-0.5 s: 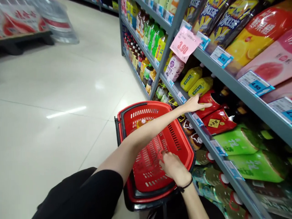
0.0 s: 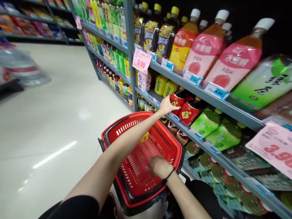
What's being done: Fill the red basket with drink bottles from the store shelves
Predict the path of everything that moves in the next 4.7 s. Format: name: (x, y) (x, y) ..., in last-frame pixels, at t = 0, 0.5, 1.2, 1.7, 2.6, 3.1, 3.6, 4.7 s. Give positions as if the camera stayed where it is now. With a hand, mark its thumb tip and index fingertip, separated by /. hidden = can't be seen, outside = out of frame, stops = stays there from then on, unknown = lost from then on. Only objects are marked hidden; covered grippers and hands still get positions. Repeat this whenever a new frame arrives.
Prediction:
red-label plum drink bottle: (178, 99) (157, 94) (154, 142) (162, 146) (172, 156) (177, 161) (173, 154) (159, 147)
left hand: (181, 107)/(173, 95) (157, 89)/(154, 94) (156, 147)/(150, 128) (162, 165)/(161, 126) (181, 185)/(177, 153) (185, 187)/(183, 168) (183, 177)/(174, 141) (149, 131)/(164, 132)

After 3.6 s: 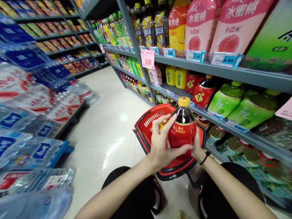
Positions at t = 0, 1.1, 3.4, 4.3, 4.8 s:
red-label plum drink bottle: (182, 130) (171, 125) (170, 129) (176, 130) (182, 132)
red-label plum drink bottle: (204, 91) (204, 91) (204, 91) (206, 90) (198, 90)
left hand: (191, 145)/(175, 115) (160, 114)/(176, 116) (175, 126)/(170, 122) (212, 100)/(197, 81) (204, 93)/(189, 86)
right hand: (191, 122)/(177, 122) (168, 148)/(178, 115) (174, 150)/(180, 145) (177, 151)/(178, 146) (180, 149)/(181, 146)

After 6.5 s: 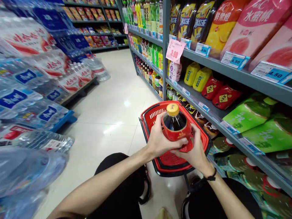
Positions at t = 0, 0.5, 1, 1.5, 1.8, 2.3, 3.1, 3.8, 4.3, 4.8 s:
red-label plum drink bottle: (177, 128) (187, 127) (202, 134) (203, 143) (204, 144) (204, 142) (199, 135) (196, 130) (183, 127) (181, 128)
left hand: (184, 141)/(171, 113) (189, 139)/(185, 120) (194, 148)/(197, 130) (199, 161)/(205, 149) (197, 160)/(205, 150) (197, 159)/(204, 149) (194, 148)/(193, 131) (189, 135)/(188, 124) (188, 130)/(180, 119) (187, 127)/(181, 120)
right hand: (172, 149)/(186, 124) (199, 136)/(190, 123) unknown

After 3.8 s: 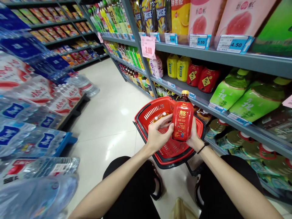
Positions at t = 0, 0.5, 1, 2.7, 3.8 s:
red-label plum drink bottle: (182, 118) (170, 119) (171, 120) (170, 128) (170, 128)
green tea bottle: (229, 91) (229, 91) (229, 91) (229, 91) (213, 87)
left hand: (174, 125)/(173, 115) (173, 120)/(166, 112) (174, 117)/(169, 113) (187, 105)/(184, 105) (220, 87)/(198, 76)
right hand: (191, 113)/(179, 116) (178, 118)/(180, 116) (180, 119)/(179, 118) (196, 134)/(198, 133) unknown

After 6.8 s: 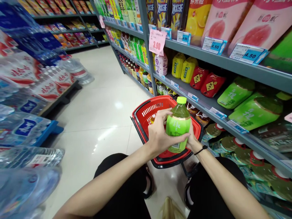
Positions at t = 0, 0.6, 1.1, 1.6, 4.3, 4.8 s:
green tea bottle: (178, 127) (177, 121) (167, 118) (157, 119) hidden hidden
green tea bottle: (256, 111) (256, 111) (256, 111) (256, 111) (257, 110) (248, 110)
left hand: (189, 136)/(173, 115) (183, 127)/(173, 101) (159, 101)/(168, 107) (146, 99)/(166, 104) (269, 127)/(250, 95) (260, 116)/(241, 96)

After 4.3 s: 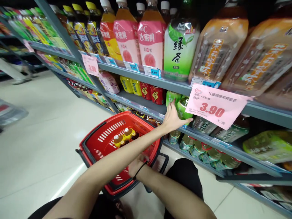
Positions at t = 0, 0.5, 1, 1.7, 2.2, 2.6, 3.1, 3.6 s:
green tea bottle: (184, 109) (184, 110) (154, 104) (45, 160) (41, 164) (60, 157) (84, 166) (79, 165)
left hand: (193, 120)/(178, 99) (189, 112)/(175, 100) (150, 97)/(149, 97) (91, 153)/(95, 130) (58, 158)/(92, 134) (92, 148)/(92, 136) (109, 178)/(77, 155) (107, 171)/(83, 148)

